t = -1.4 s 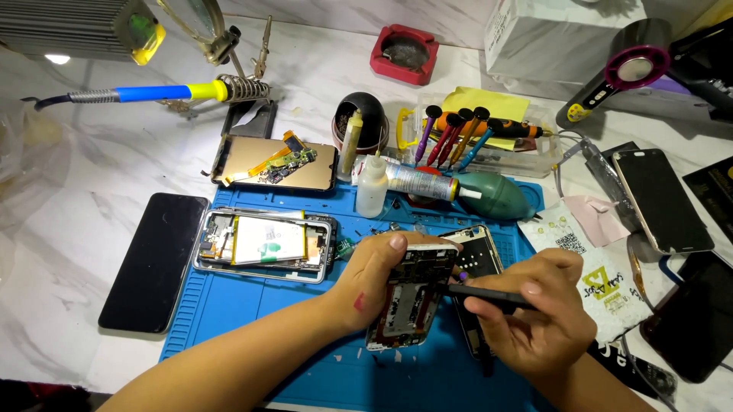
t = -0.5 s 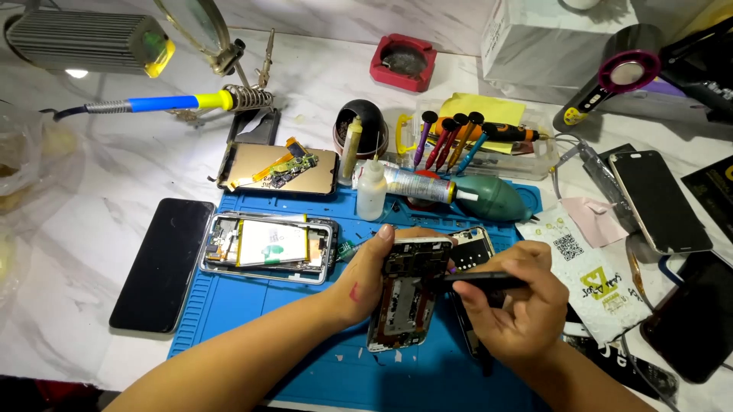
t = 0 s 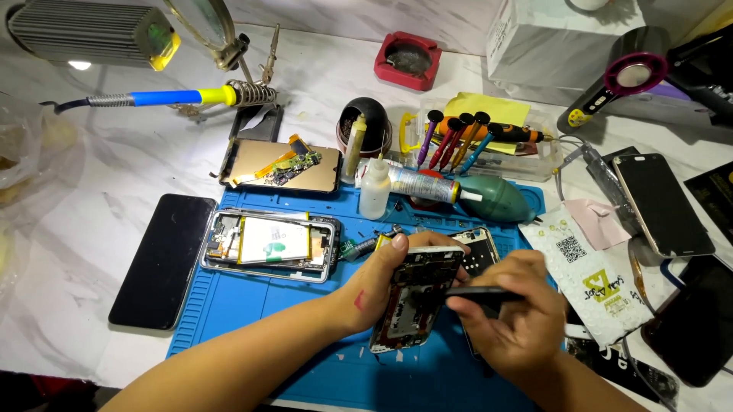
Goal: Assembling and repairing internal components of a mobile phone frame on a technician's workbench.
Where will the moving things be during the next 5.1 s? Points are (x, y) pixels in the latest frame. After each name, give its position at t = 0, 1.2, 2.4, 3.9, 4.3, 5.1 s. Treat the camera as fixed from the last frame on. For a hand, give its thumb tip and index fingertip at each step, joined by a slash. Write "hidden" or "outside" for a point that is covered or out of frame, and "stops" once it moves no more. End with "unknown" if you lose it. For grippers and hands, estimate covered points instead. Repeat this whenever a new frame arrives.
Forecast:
opened phone frame with orange flex cables: (415, 300) (364, 249) (381, 281) (397, 289) (394, 284) (399, 287)
small black cleaning brush: (472, 294) hidden (453, 272) (453, 278) stops
left hand: (404, 234)/(463, 255) (336, 159)/(388, 178) (357, 192)/(414, 208) (373, 219)/(439, 230) (366, 224)/(433, 227) (369, 230)/(435, 233)

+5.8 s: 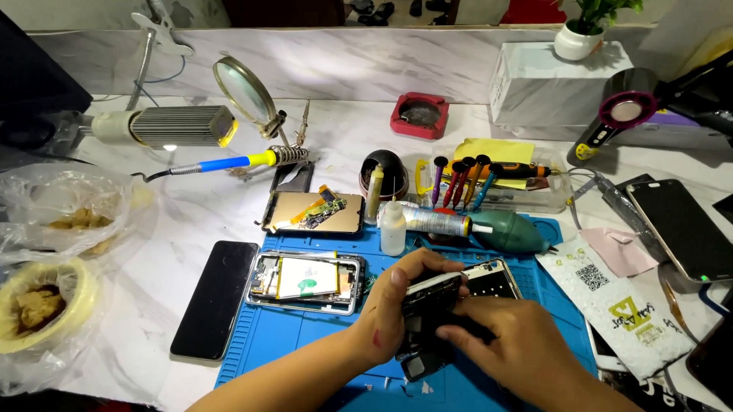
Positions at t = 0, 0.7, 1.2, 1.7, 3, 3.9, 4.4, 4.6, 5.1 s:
opened phone frame with orange flex cables: (428, 315) (424, 313) (425, 312) (421, 304) (429, 311) (423, 312) (405, 325) (408, 342) (394, 350)
small black cleaning brush: (466, 324) (482, 307) (472, 311) (475, 314) (460, 318) (459, 338) (479, 297) (481, 290) hidden
left hand: (396, 269)/(457, 272) (394, 268)/(455, 269) (396, 264)/(454, 264) (388, 253)/(445, 254) (415, 263)/(462, 268) (409, 264)/(457, 266) (404, 231)/(426, 242) (429, 260)/(444, 268) (437, 284)/(453, 300)
right hand: (446, 329)/(449, 315) (463, 317)/(474, 303) (453, 319)/(461, 301) (465, 320)/(473, 298) (457, 329)/(453, 313) (450, 340)/(446, 323) (465, 307)/(469, 269) (471, 301)/(468, 258) outside

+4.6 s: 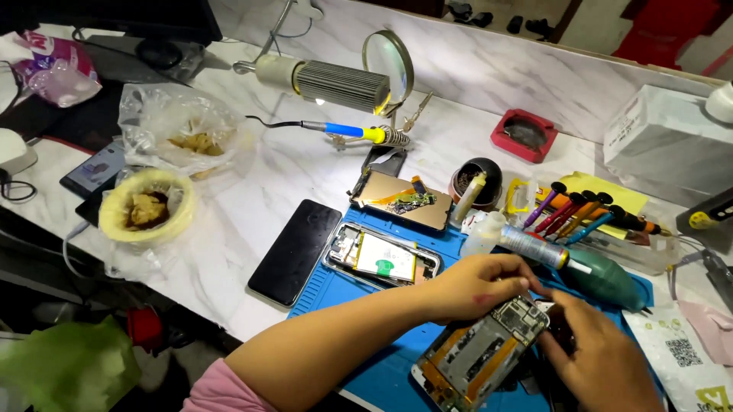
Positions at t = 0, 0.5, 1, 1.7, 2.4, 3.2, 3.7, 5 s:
opened phone frame with orange flex cables: (481, 353) (465, 355) (470, 351) (466, 350) (466, 348) (462, 348) stops
left hand: (527, 281)/(539, 293) (527, 306)/(536, 326) (526, 305)/(537, 320) (527, 306)/(533, 315) (525, 309)/(524, 314) (521, 309)/(521, 315) (526, 309)/(528, 315) (526, 308)/(529, 314)
right hand: (545, 333)/(552, 291) outside outside outside outside outside outside outside

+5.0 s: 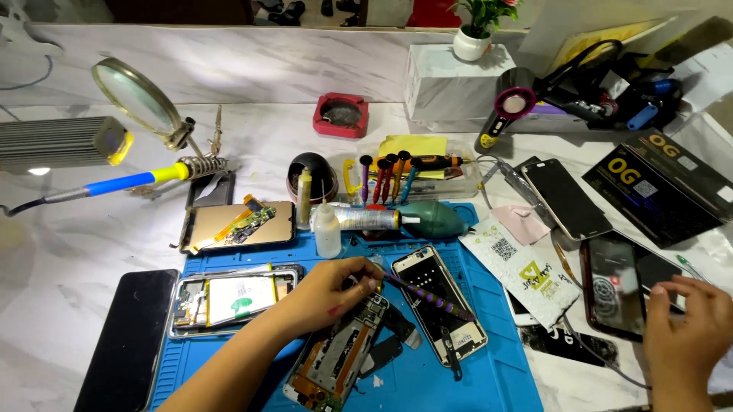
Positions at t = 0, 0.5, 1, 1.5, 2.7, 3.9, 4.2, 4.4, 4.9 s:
right hand: (663, 291)/(663, 289) (640, 291)/(618, 276) (652, 295)/(623, 267) (671, 286)/(643, 276) (691, 255)/(636, 248) (658, 259)/(619, 240) (681, 250)/(633, 255) (679, 253)/(623, 256) (677, 254)/(626, 257)

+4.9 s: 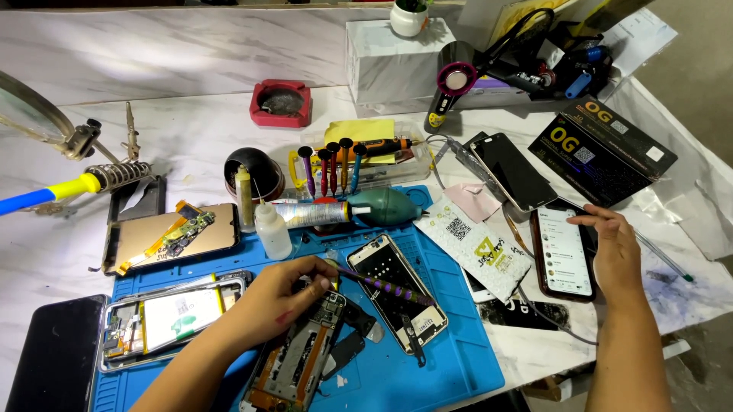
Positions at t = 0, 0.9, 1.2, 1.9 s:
opened phone frame with orange flex cables: (294, 354) (297, 353) (296, 355) (300, 322)
left hand: (328, 281)/(338, 283) (328, 281)/(338, 281) (327, 281)/(337, 282) (279, 250)/(270, 231)
right hand: (614, 216)/(570, 222) (566, 290)/(595, 211) (598, 239)/(619, 206) (373, 322)/(354, 287)

